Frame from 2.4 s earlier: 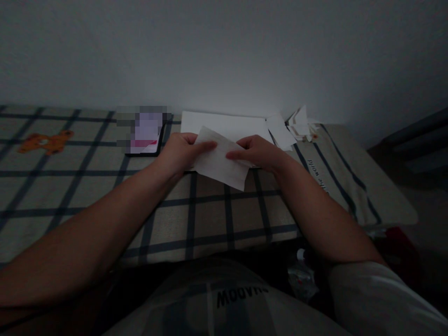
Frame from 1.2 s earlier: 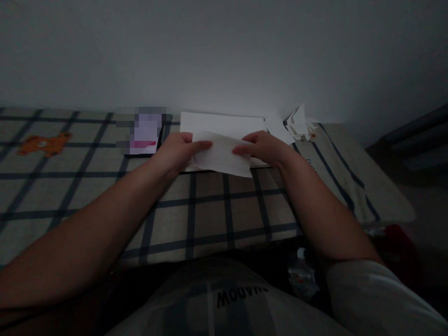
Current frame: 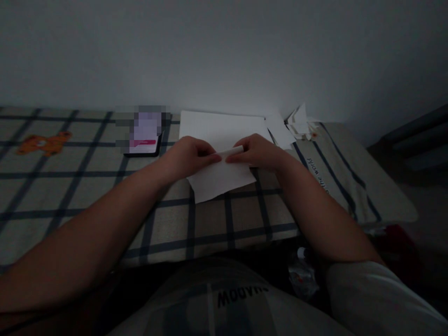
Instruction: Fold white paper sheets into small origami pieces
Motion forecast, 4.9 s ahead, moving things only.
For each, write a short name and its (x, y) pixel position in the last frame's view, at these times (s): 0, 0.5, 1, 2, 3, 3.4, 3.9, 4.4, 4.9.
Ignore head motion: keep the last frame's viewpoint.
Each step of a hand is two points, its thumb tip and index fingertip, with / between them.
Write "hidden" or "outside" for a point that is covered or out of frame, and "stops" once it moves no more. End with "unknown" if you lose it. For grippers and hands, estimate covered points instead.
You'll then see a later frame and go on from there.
small folded white paper: (221, 175) (218, 166) (215, 175) (210, 187) (218, 172) (220, 164) (226, 163) (225, 159) (227, 155)
left hand: (220, 158)/(214, 164) (216, 154)/(210, 158) (219, 156)/(215, 159) (220, 152)/(216, 157) (218, 155)/(214, 160) (217, 147)/(214, 154) (217, 148)/(213, 160) (213, 143)/(212, 151) (213, 148)/(213, 154)
right hand: (227, 162)/(238, 163) (229, 149)/(234, 151) (225, 156)/(233, 158) (219, 164)/(226, 167) (229, 152)/(237, 153) (230, 147)/(238, 148) (234, 143)/(240, 144) (235, 141)/(241, 143) (236, 139)/(244, 142)

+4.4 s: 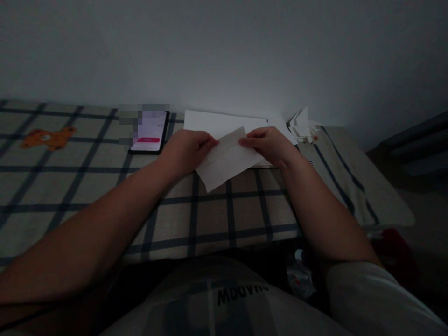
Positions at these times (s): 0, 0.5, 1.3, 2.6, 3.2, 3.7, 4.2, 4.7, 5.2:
small folded white paper: (227, 159) (229, 155) (222, 140) (218, 144) (217, 140) (223, 148) (219, 145) (222, 143) (220, 141)
left hand: (216, 143)/(215, 151) (216, 148)/(216, 154) (212, 140)/(210, 143) unknown
right hand: (237, 142)/(243, 144) (239, 140)/(247, 143) (247, 116)/(243, 132) (226, 141)/(231, 148) (225, 143)/(224, 145) (233, 141)/(226, 139) (232, 135)/(225, 134) (227, 140)/(232, 145) (224, 147)/(231, 150)

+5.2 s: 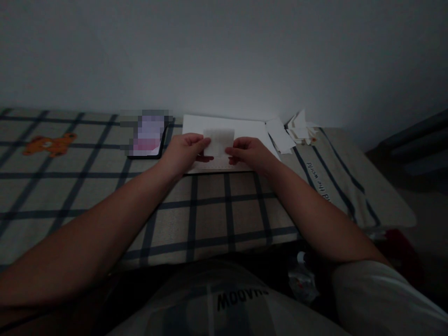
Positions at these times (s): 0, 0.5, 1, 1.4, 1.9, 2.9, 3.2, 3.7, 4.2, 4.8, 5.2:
small folded white paper: (218, 145) (222, 155) (220, 162) (216, 156) (215, 150) (217, 143) (211, 144) (219, 156) (223, 162) (225, 161) (225, 159)
left hand: (212, 141)/(211, 147) (217, 145)/(214, 152) (218, 148)/(220, 149) (212, 142)/(213, 145) (207, 135)/(210, 143) (215, 144)/(205, 152) (208, 143)/(200, 152) (214, 149)/(202, 159) (217, 159)/(216, 161) stops
right hand: (223, 151)/(230, 153) (225, 145)/(229, 153) (223, 148)/(227, 154) (227, 143)/(230, 149) (229, 143)/(225, 137) (230, 138)/(234, 136) (223, 167)/(222, 148) (233, 161)/(226, 159) (232, 163)/(227, 162) (233, 156)/(230, 157) (231, 149)/(235, 152)

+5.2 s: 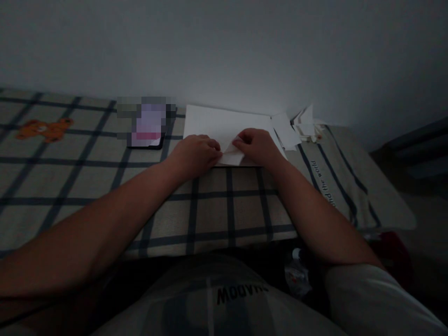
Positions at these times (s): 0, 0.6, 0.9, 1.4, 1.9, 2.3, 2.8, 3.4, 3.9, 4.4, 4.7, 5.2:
small folded white paper: (227, 153) (225, 155) (222, 159) (224, 166) (225, 166) (225, 166) (223, 167) (223, 158) (218, 130) (226, 141) (226, 143) (223, 144)
left hand: (220, 155)/(218, 157) (217, 156)/(223, 136) (217, 147)/(219, 140) (224, 153)/(221, 156) (222, 155)/(221, 157) (222, 155)/(223, 157) (225, 157)/(222, 159) (221, 151)/(217, 152) (215, 128)/(212, 131) (221, 135)/(218, 138) stops
right hand: (234, 143)/(238, 146) (233, 150)/(232, 147) (238, 155)/(231, 152) (234, 157)/(226, 154) (231, 151)/(229, 153) (230, 151)/(229, 153) (229, 152)/(227, 153) (231, 131)/(230, 140) (225, 135)/(221, 145) (224, 138)/(223, 139) (224, 139)/(225, 140) (226, 138)/(227, 145)

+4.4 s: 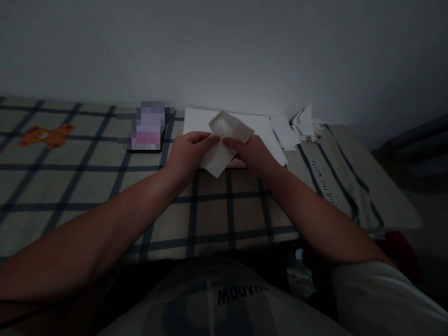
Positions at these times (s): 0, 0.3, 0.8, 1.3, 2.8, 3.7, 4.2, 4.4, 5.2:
left hand: (220, 137)/(217, 140) (221, 138)/(218, 141) (218, 139)/(215, 142) (219, 139)/(217, 143) (215, 137)/(215, 148) (209, 138)/(207, 153) (211, 137)/(209, 151) (211, 137)/(210, 150) (216, 140)/(214, 149)
right hand: (223, 140)/(223, 141) (223, 141)/(224, 141) (224, 140)/(226, 147) (223, 141)/(226, 145) (224, 138)/(229, 148) (223, 140)/(225, 147) stops

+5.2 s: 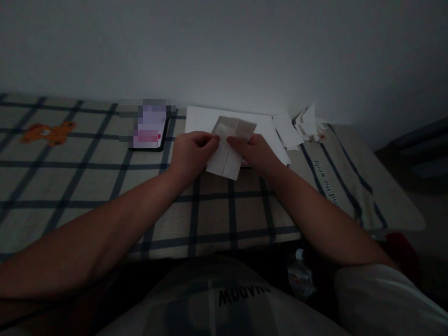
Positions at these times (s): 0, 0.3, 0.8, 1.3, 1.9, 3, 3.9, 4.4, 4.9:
small folded white paper: (229, 147) (229, 147) (228, 154) (224, 157) (223, 158) (220, 147) stops
left hand: (218, 139)/(216, 148) (218, 140)/(216, 148) (220, 144)/(219, 148) (223, 138)/(222, 142) (218, 135)/(219, 132) (222, 143)/(215, 151) (224, 147)/(219, 149) (221, 143)/(217, 148) (223, 147)/(217, 151)
right hand: (226, 138)/(225, 144) (226, 139)/(226, 144) (224, 141)/(230, 148) (221, 142)/(231, 151) (219, 144)/(231, 153) (238, 130)/(239, 120) (239, 134)/(238, 137) (239, 144)/(235, 141) (236, 138)/(232, 140)

